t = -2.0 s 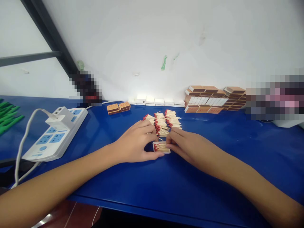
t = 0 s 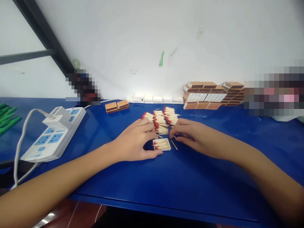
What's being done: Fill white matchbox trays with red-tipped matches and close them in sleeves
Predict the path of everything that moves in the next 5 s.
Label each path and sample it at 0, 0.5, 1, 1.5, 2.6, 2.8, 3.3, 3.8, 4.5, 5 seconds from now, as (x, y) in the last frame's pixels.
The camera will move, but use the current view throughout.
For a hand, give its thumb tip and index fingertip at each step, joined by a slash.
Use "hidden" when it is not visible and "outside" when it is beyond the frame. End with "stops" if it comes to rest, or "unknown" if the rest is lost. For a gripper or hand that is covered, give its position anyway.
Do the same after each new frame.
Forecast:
red-tipped match: (173, 135) (173, 135) (171, 133) (162, 141) hidden hidden hidden hidden hidden hidden
right hand: (178, 136)/(172, 140) (176, 143)/(183, 148) (174, 135)/(178, 136) (168, 139)/(172, 142) (162, 147)/(165, 149) (163, 148)/(167, 152) (166, 133)/(166, 131) (164, 131)/(168, 134) (165, 131)/(172, 134) (168, 131)/(172, 134)

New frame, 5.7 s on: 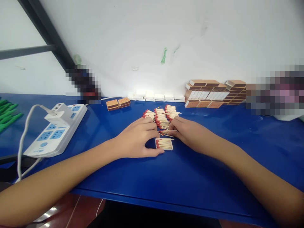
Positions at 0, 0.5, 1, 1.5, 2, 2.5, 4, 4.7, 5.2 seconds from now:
small bunch of red-tipped matches: (168, 132) (164, 138) (164, 138) (164, 139) hidden hidden hidden hidden hidden
red-tipped match: hidden hidden hidden hidden (165, 149) hidden (169, 136) (164, 142) hidden
right hand: (168, 130)/(175, 133) (169, 136)/(174, 139) (172, 138)/(173, 141) (170, 137)/(170, 141) (167, 141)/(168, 145) (167, 147)/(169, 151) (172, 134)/(175, 135) (170, 141)/(174, 143) (166, 144)/(172, 148)

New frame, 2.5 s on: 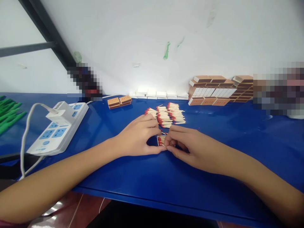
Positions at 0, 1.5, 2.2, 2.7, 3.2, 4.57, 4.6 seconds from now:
red-tipped match: hidden (172, 135) (166, 141) hidden hidden hidden hidden
red-tipped match: (163, 132) (163, 132) (163, 132) (163, 132) (163, 132) (177, 135) (177, 134)
left hand: (168, 148)/(159, 139) (167, 156)/(160, 143) (166, 152)/(157, 140) (166, 152)/(158, 141) (165, 155)/(157, 143) stops
right hand: (170, 146)/(172, 150) (175, 133)/(178, 134) (173, 141)/(177, 143) (168, 144)/(175, 148) (167, 133)/(171, 136) (181, 130)/(178, 133) (182, 131)/(178, 133)

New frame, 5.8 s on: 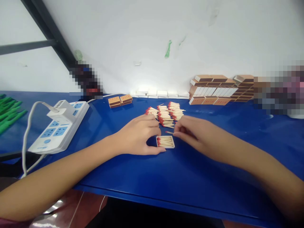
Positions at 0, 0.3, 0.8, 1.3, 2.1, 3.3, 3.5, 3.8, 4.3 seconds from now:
red-tipped match: (170, 132) (165, 139) hidden hidden hidden hidden hidden hidden hidden
red-tipped match: hidden hidden (165, 127) (166, 132) (164, 139) hidden hidden hidden hidden
red-tipped match: hidden hidden hidden hidden hidden hidden (167, 125) (168, 128) (166, 134)
right hand: (177, 133)/(180, 136) (171, 142)/(174, 146) (171, 129)/(172, 129) (170, 131)/(175, 136) (169, 140)/(172, 143) (171, 129)/(174, 133) (174, 126)/(172, 126) (174, 128)/(176, 130) (172, 132)/(176, 136)

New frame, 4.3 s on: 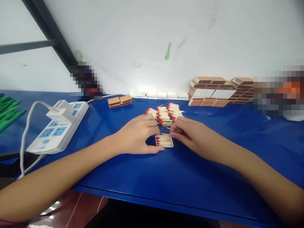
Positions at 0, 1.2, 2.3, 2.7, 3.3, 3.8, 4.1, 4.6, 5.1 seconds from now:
white matchbox tray with matches: (164, 141) (164, 141) (164, 141) (164, 141) (164, 141) (164, 141) (164, 141) (164, 141) (165, 130)
brown matchbox sleeve: (243, 80) (243, 80) (243, 80) (243, 80) (243, 80) (243, 80) (243, 80) (245, 79) (230, 92)
left hand: (164, 149)/(157, 138) (164, 149)/(156, 138) (164, 148)/(157, 138) (164, 148)/(158, 138) (165, 148)/(157, 138) (165, 147)/(159, 137) (165, 147)/(158, 137) (163, 145)/(156, 135) (164, 138)/(157, 129)
right hand: (172, 133)/(176, 136) (169, 136)/(173, 140) (168, 137)/(170, 140) (168, 137)/(165, 140) (167, 141)/(162, 144) (174, 133)/(172, 136) (207, 100)/(206, 102) (239, 79)/(255, 80) unknown

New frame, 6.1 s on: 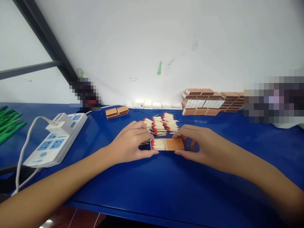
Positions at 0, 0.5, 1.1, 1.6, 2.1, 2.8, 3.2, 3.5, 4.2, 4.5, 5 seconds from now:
white matchbox tray with matches: (159, 145) (158, 140) (158, 140) (157, 150) (153, 137) hidden hidden hidden hidden hidden hidden
brown matchbox sleeve: (175, 144) (173, 138) (170, 139) (161, 149) (156, 138) (109, 109) stops
empty white matchbox tray: (139, 101) (139, 101) (139, 101) (139, 101) (139, 101) (139, 101) (139, 101) (139, 101) (138, 99) (155, 114) (163, 151)
left hand: (158, 153)/(154, 141) (157, 150)/(153, 136) (158, 151)/(156, 134) (160, 171)/(160, 141) (153, 142)/(151, 128) (109, 111)/(105, 108) (111, 115)/(108, 108) (113, 115)/(110, 106) (130, 115)/(130, 113) (138, 121)/(138, 116) (162, 164)/(158, 144)
right hand: (177, 150)/(176, 144) (175, 145)/(174, 136) (172, 147)/(170, 136) (164, 158)/(156, 148) (168, 149)/(161, 134) (177, 140)/(172, 138) (179, 136)/(176, 136) (184, 126)/(183, 128) (138, 103)/(138, 102) (156, 118)/(159, 119) (176, 129)/(174, 123)

